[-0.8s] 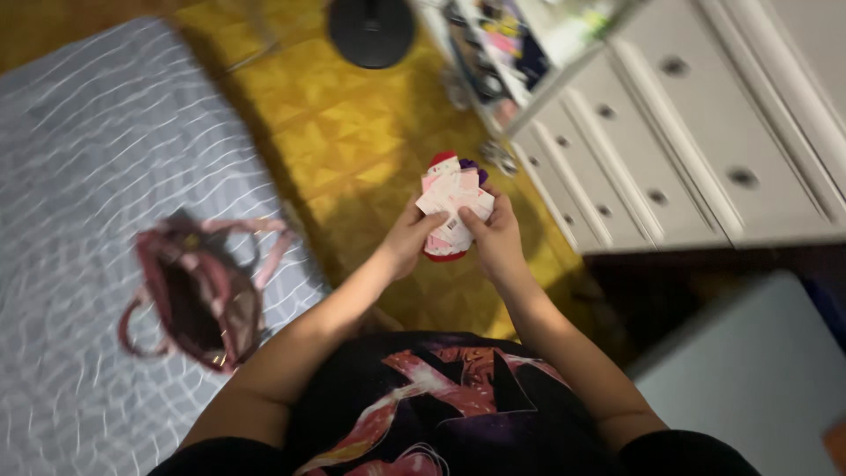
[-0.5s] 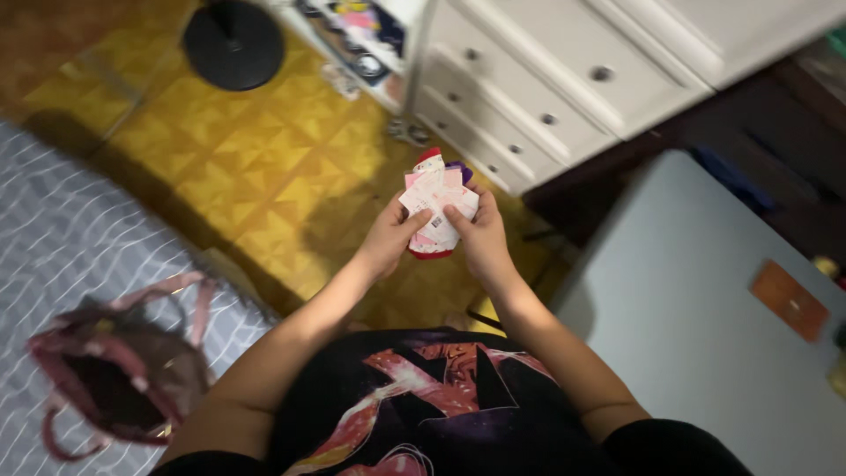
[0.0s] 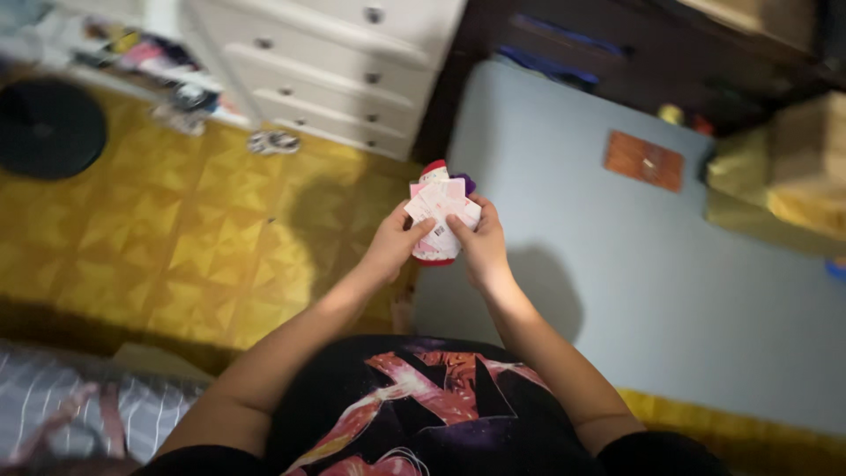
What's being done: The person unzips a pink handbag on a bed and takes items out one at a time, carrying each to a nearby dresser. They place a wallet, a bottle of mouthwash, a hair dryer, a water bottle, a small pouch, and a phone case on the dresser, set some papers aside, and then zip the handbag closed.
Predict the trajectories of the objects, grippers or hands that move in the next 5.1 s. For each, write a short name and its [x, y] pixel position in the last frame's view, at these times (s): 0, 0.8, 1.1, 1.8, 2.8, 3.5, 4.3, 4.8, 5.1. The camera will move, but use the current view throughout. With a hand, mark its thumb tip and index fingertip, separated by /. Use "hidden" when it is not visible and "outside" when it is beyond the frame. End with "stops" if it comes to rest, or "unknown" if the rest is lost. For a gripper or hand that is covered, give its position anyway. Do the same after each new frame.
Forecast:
bunch of pink-white papers with red pouch: [440, 214] [567, 254] [602, 216] outside outside outside hidden hidden hidden
left hand: [431, 222]/[433, 206] [550, 251]/[551, 238] [586, 216]/[582, 206] [824, 97]/[808, 79] outside [814, 147]/[827, 99] [411, 266]/[381, 233] [137, 437]/[101, 427] outside
right hand: [452, 218]/[466, 196] [564, 272]/[580, 253] [596, 233]/[610, 210] [830, 118]/outside outside outside [404, 263]/[393, 251] [104, 444]/[76, 446] outside

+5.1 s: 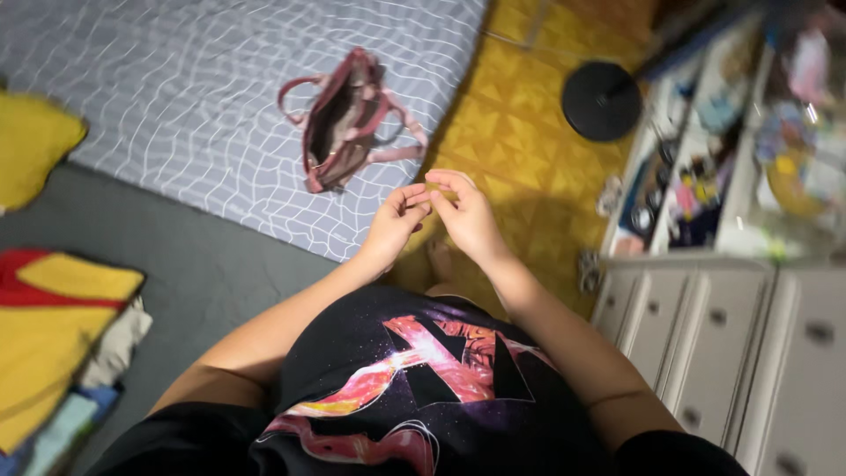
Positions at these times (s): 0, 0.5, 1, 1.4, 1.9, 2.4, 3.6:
left hand: [424, 207]/[423, 189] [403, 158]/[399, 150] [333, 171]/[326, 171] [326, 166]/[309, 168] [313, 173]/[313, 179] [308, 182]/[308, 189] [332, 157]/[316, 151]
right hand: [435, 195]/[429, 178] [401, 118]/[390, 110] [342, 137]/[335, 133] [329, 170]/[327, 168] [323, 166]/[326, 166] [353, 101]/[355, 100] [347, 119]/[340, 119]

